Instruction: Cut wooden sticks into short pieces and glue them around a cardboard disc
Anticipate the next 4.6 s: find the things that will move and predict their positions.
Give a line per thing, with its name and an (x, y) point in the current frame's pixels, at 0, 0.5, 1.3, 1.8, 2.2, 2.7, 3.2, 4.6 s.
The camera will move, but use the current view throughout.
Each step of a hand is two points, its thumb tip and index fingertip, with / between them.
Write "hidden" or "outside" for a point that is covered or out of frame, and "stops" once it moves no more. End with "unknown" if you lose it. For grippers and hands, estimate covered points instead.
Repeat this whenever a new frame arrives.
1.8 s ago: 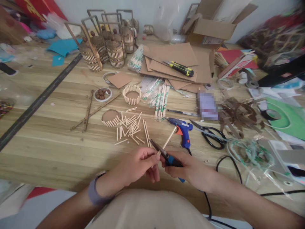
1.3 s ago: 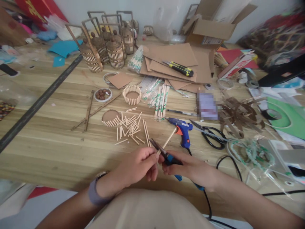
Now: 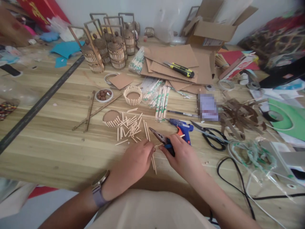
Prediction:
blue-handled pliers: (166, 144) (162, 139) (166, 146) (168, 142) (164, 144) (179, 164) hidden (171, 162)
thin wooden stick: (169, 141) (167, 139) (165, 145) (161, 146) (159, 137) (157, 140) (164, 147) (165, 150)
short wooden stick piece: hidden hidden hidden hidden hidden (153, 145) (157, 153) (159, 154)
left hand: (151, 149)/(153, 155) (144, 148)/(148, 150) (159, 141)/(157, 152) (166, 146)/(161, 158) (165, 142)/(163, 150) (159, 148)/(159, 152) (164, 153)/(162, 163) (165, 152)/(163, 165)
right hand: (162, 144)/(163, 145) (160, 140)/(162, 142) (163, 148)/(160, 147) (162, 145)/(156, 135) (155, 151)/(157, 134) (174, 172)/(172, 171) unknown

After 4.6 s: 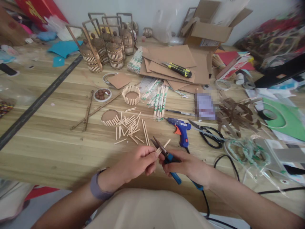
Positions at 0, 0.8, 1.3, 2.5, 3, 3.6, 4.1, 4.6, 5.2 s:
blue-handled pliers: (170, 159) (166, 143) (161, 139) (160, 143) (158, 143) (148, 139) (149, 138) (149, 138) (171, 127)
thin wooden stick: (163, 148) (158, 145) (154, 140) (152, 145) (151, 146) hidden hidden hidden hidden
long thin wooden stick: (147, 140) (147, 140) (147, 140) (147, 140) (147, 140) hidden hidden hidden (163, 126)
short wooden stick piece: (158, 151) hidden hidden (150, 141) (148, 143) hidden hidden hidden hidden
left hand: (164, 149)/(162, 162) (153, 149)/(154, 152) (143, 145)/(147, 148) (157, 140)/(157, 145) (155, 142)/(155, 148) (129, 133)/(131, 132) (135, 135)/(138, 130) (133, 136)/(136, 129) (157, 145)/(160, 151)
right hand: (166, 169)/(165, 164) (163, 144)/(163, 143) (158, 139)/(160, 141) (152, 150)/(152, 133) (149, 153)/(151, 132) (152, 144)/(150, 141) (154, 143)/(152, 142) (155, 142)/(152, 141) (160, 125)/(162, 128)

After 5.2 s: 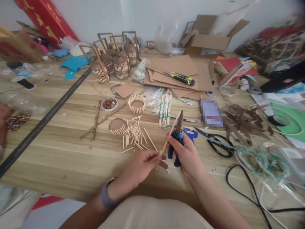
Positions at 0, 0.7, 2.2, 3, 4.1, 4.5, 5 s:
blue-handled pliers: (177, 136) (168, 152) (186, 149) (183, 149) (176, 172) stops
long thin wooden stick: (170, 136) (157, 132) (158, 130) (172, 134) (174, 152) stops
short wooden stick piece: hidden hidden (156, 151) (163, 163) (163, 166) stops
left hand: (165, 155)/(167, 161) (162, 146)/(162, 155) (162, 156)/(162, 165) (169, 167)/(168, 177) (170, 169)/(176, 181) (169, 171)/(173, 183) (166, 168)/(168, 181)
right hand: (167, 134)/(168, 137) (157, 158)/(160, 146) (178, 159)/(175, 151) (173, 156)/(172, 149) (183, 192)/(173, 183) (181, 192)/(174, 184) (178, 187)/(171, 180)

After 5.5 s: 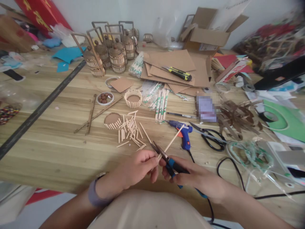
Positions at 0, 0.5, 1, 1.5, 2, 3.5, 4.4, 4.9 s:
blue-handled pliers: (171, 164) (171, 165) (179, 158) (166, 143) (162, 140) (161, 147) (181, 165) (177, 164)
long thin wooden stick: (169, 146) (171, 145) (158, 128) (176, 138) (177, 137) (163, 128) (165, 140) (170, 146)
short wooden stick piece: (159, 157) (159, 158) (146, 143) hidden hidden hidden (158, 149) (161, 154)
left hand: (161, 157)/(164, 167) (162, 157)/(163, 170) (147, 144)/(146, 156) (146, 150)/(151, 151) (142, 148)/(147, 149) (161, 148)/(163, 146) (165, 151)/(164, 159) (170, 154)/(166, 166)
right hand: (173, 182)/(161, 168) (172, 183)/(165, 173) (172, 162)/(171, 163) (162, 143)/(163, 143) (161, 140)/(163, 142) (155, 152)/(157, 135) (173, 169)/(173, 173) unknown

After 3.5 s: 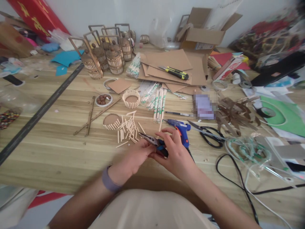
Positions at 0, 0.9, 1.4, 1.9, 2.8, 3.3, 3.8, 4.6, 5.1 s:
blue-handled pliers: (159, 146) (179, 163) (176, 161) (172, 160) (172, 160) (172, 161) (183, 151) (162, 143) (172, 141)
long thin wooden stick: (161, 127) (162, 139) (168, 144) (168, 145) (168, 145) (168, 146) (158, 135) (167, 140) (167, 146)
short wooden stick piece: hidden (156, 148) (159, 153) (159, 153) (160, 153) (160, 153) (150, 146) (153, 151) (154, 154)
left hand: (159, 147)/(162, 145) (162, 149)/(162, 157) (167, 152)/(164, 164) (167, 153)/(164, 165) (165, 152)/(163, 165) (163, 153)/(161, 168) (153, 145)/(152, 156) (150, 148)/(150, 150) (157, 155)/(153, 166)
right hand: (153, 151)/(154, 134) (171, 166)/(172, 171) unknown

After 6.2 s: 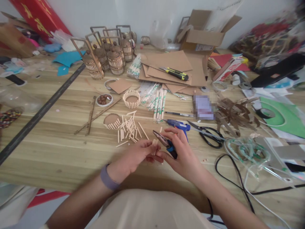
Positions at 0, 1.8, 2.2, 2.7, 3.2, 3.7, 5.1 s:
blue-handled pliers: (169, 146) (172, 160) (173, 161) (173, 163) (172, 161) (172, 161) (160, 144)
long thin wooden stick: (159, 138) (164, 150) (166, 151) (166, 151) (165, 150) (165, 150) (155, 145)
short wooden stick piece: (154, 144) (158, 153) (159, 153) (159, 154) (158, 153) (159, 152) hidden
left hand: (162, 144)/(159, 151) (167, 153)/(163, 164) (168, 154)/(164, 166) (169, 154)/(164, 166) (169, 153)/(161, 167) (166, 152)/(163, 164) (147, 149)/(149, 153)
right hand: (158, 149)/(158, 136) (168, 170)/(164, 168) (169, 172)/(165, 169) (169, 172)/(169, 170) (163, 169)/(165, 169) (167, 171)/(167, 167) (160, 145)/(160, 146)

